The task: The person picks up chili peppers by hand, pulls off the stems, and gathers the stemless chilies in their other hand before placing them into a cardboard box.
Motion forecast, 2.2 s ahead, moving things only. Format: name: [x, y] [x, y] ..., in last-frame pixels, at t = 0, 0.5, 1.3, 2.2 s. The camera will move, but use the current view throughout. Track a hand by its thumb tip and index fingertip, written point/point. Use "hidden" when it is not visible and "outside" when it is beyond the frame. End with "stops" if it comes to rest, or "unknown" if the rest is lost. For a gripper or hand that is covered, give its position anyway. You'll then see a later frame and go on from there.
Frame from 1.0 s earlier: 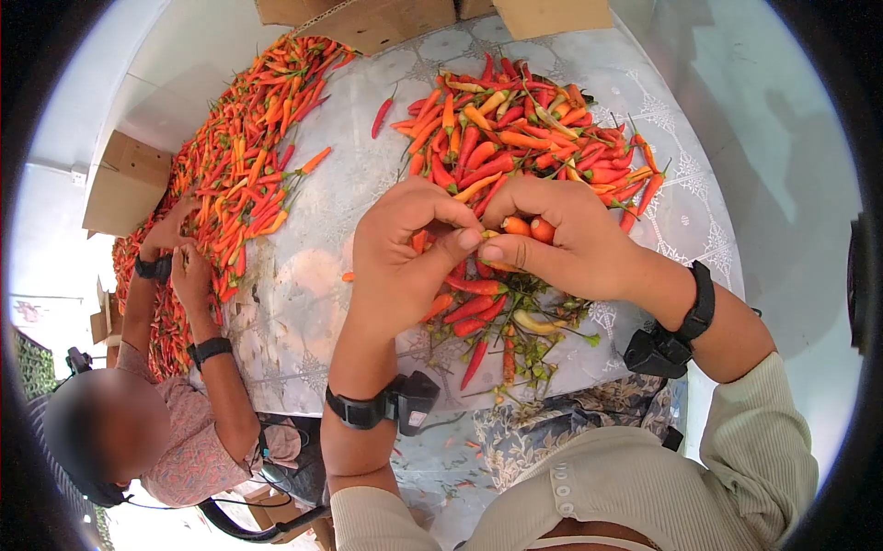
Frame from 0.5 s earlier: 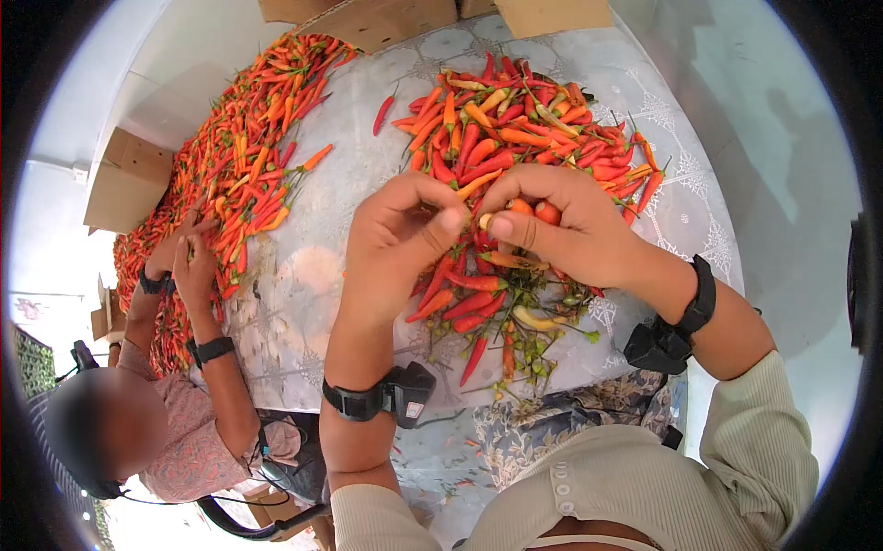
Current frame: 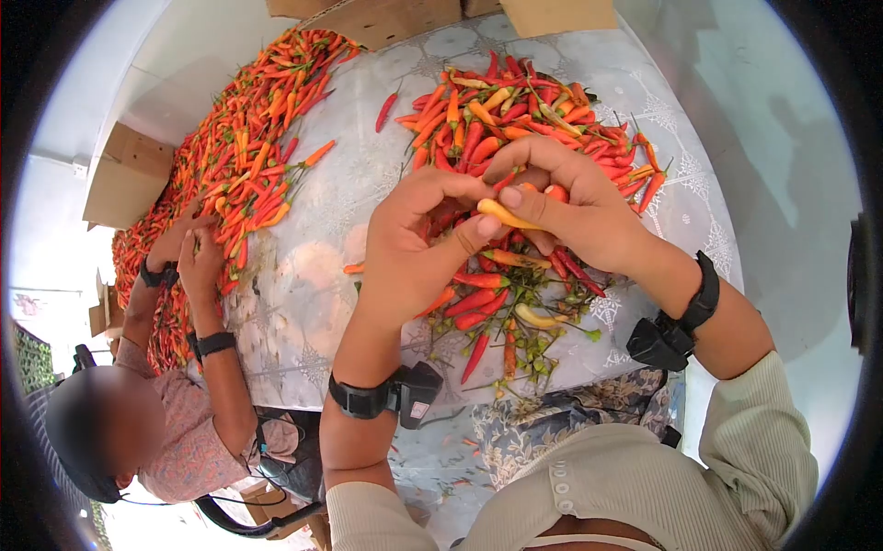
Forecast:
yellow-orange chili pepper: [508, 215] [455, 180] [499, 217] [580, 133]
handful of red-orange stemless chilies: [552, 197] [569, 180] [542, 206] [599, 156]
left hand: [491, 222]/[483, 188] [413, 177]/[421, 161] [487, 211]/[479, 194] [498, 221]/[487, 215]
right hand: [508, 187]/[493, 182] [589, 88]/[514, 123] [493, 235]/[492, 201] [550, 126]/[543, 126]

